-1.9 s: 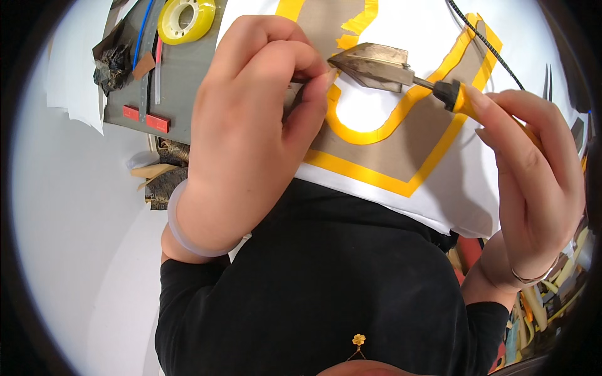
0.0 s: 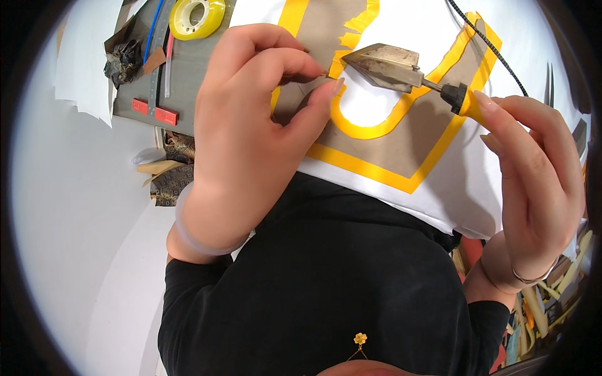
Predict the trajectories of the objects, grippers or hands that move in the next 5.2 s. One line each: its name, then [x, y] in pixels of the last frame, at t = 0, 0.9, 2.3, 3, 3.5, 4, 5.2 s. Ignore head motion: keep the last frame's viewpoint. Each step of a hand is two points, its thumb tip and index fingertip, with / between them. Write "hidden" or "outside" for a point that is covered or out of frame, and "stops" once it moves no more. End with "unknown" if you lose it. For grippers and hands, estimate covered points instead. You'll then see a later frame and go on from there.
mini iron with yellow handle: [451, 95] [464, 102] [452, 92] [473, 80] [454, 111] [443, 107] [433, 99]
left hand: [311, 84]/[308, 73] [310, 79]/[308, 69] [305, 81]/[298, 62] [313, 84]/[308, 78] [305, 80]/[305, 72] [310, 79]/[308, 74] [293, 69]/[297, 63]
right hand: [508, 134]/[484, 102] [519, 145]/[497, 114] [509, 129]/[485, 97] [529, 134]/[509, 101] [506, 148]/[488, 117] [494, 144]/[475, 109] [500, 131]/[469, 97]

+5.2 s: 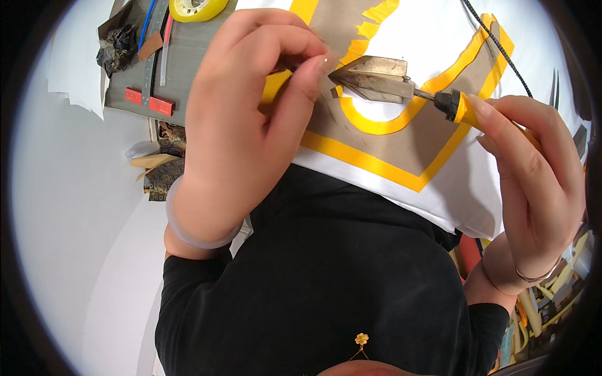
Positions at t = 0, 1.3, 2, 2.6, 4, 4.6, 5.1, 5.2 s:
mini iron with yellow handle: [445, 102] [461, 118] [562, 86] [525, 115] [441, 115] [448, 80] [505, 60] [512, 48]
U-shaped cardboard piece with yellow fabric edging: [380, 149] [379, 152] [380, 159] [344, 177] [342, 180] [347, 174] [351, 201] [355, 205]
left hand: [301, 62]/[307, 56] [313, 86]/[307, 81] [326, 128]/[324, 59] [310, 100]/[300, 90] [318, 96]/[304, 86] [315, 125]/[303, 73] [343, 154]/[338, 91] [350, 156]/[347, 98]
right hand: [507, 140]/[482, 105] [519, 158]/[497, 131] [571, 135]/[578, 111] [537, 148]/[548, 132] [487, 141]/[472, 117] [499, 118]/[485, 86] [526, 108]/[530, 82] [527, 99]/[533, 76]

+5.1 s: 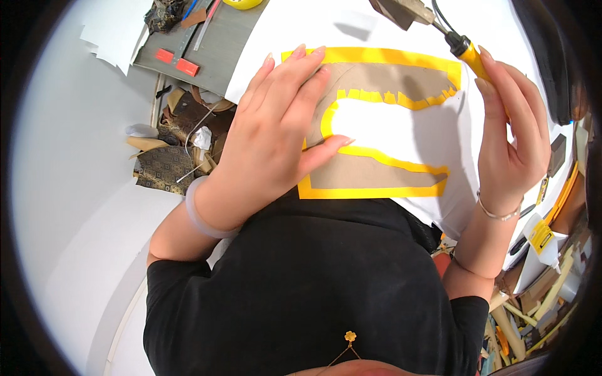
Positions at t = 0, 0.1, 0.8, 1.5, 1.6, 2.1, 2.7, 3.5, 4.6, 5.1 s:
mini iron with yellow handle: [456, 42] [463, 35] hidden hidden hidden [491, 30] outside outside stops
U-shaped cardboard piece with yellow fabric edging: [334, 169] [337, 173] [342, 196] [335, 191] [332, 184] [325, 168] [331, 170] [329, 172] [311, 297] [301, 326]
large black scissors: [526, 94] [526, 94] [526, 94] [526, 94] [526, 94] [526, 94] [526, 94] [509, 152] [435, 234] [437, 243]
left hand: [330, 134]/[331, 73] [336, 137]/[338, 79] [337, 136]/[354, 104] [330, 127]/[329, 123] [327, 119]/[325, 114] [309, 85]/[313, 63] [313, 104]/[307, 48] [291, 88]/[287, 61] [164, 206]/[343, 57] outside/[434, 142]
right hand: [485, 85]/[481, 59] [486, 80]/[485, 55] [481, 71]/[489, 52] [479, 70]/[486, 51] [487, 72]/[495, 52] [509, 72]/[509, 46] outside [491, 199]/[506, 193] [406, 299]/[435, 263] [407, 301]/[437, 269]

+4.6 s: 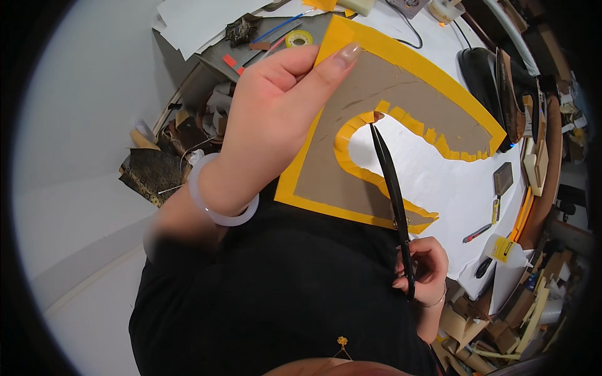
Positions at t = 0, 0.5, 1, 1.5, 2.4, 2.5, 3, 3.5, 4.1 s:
mini iron with yellow handle: [390, 44] [390, 44] [390, 44] [390, 44] [390, 44] [390, 44] [417, 42] [420, 103] [394, 112]
U-shaped cardboard piece with yellow fabric edging: [335, 180] [333, 190] [337, 192] [338, 190] [323, 148] [326, 148] stops
large black scissors: [401, 221] [403, 227] [406, 227] [424, 233] [460, 116] stops
left hand: [345, 58]/[364, 62] [359, 67]/[380, 64] [335, 50]/[352, 49] [361, 62]/[378, 66] [308, 125]/[311, 97] [312, 129]/[311, 98] [309, 131]/[309, 99] [314, 118]/[313, 98] [300, 108]/[301, 100]
right hand: [386, 286]/[406, 251] [387, 289]/[408, 257] [388, 289]/[409, 258] [410, 308]/[427, 261] [469, 165]/[476, 160] [467, 122]/[473, 117] [428, 63]/[432, 57] [442, 134]/[437, 112] [420, 141]/[413, 119]

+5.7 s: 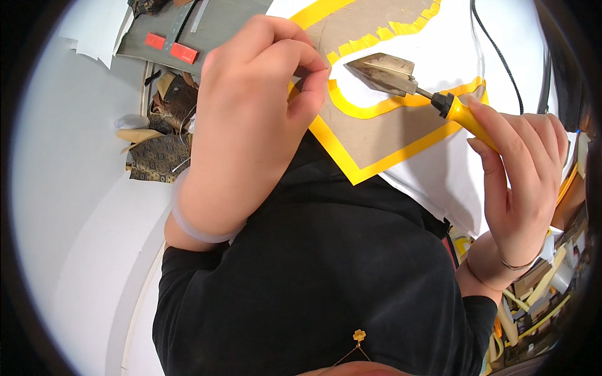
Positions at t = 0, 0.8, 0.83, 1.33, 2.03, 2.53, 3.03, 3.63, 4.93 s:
mini iron with yellow handle: [441, 103] [424, 102] [423, 102] [439, 89] [434, 100] [433, 101] [426, 107] [415, 103] [434, 96]
left hand: [304, 74]/[304, 64] [301, 71]/[297, 64] [301, 71]/[297, 64] [309, 86]/[305, 70] [310, 85]/[308, 72] [308, 82]/[305, 70] [306, 81]/[305, 72] [304, 77]/[302, 66] [295, 95]/[310, 83]
right hand: [486, 136]/[474, 102] [478, 137]/[463, 102] [477, 137]/[462, 101] [491, 130]/[476, 91] [485, 135]/[471, 99] [485, 135]/[469, 99] [480, 139]/[461, 105] [478, 136]/[452, 98] [487, 132]/[472, 97]

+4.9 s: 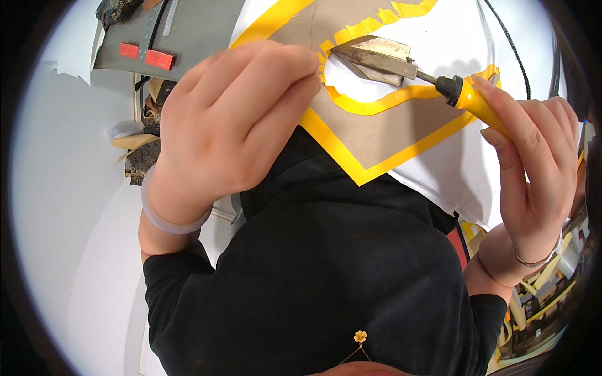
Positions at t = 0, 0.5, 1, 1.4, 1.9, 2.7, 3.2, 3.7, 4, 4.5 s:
mini iron with yellow handle: [449, 88] [448, 107] [444, 111] [443, 105] [441, 77] [508, 92] [465, 99] [457, 106] [454, 107] [450, 103]
left hand: [287, 90]/[303, 76] [280, 99]/[296, 82] [286, 104]/[302, 84] [282, 100]/[298, 83] [288, 109]/[277, 60] [341, 69]/[331, 55] [316, 64]/[312, 55] [322, 65]/[320, 52] stops
right hand: [503, 127]/[488, 88] [501, 139]/[482, 96] [496, 142]/[477, 101] [502, 135]/[476, 94] [511, 107]/[480, 70] [531, 137]/[534, 105] [505, 138]/[500, 103] [500, 143]/[490, 108] [499, 144]/[487, 108] [500, 142]/[485, 102]

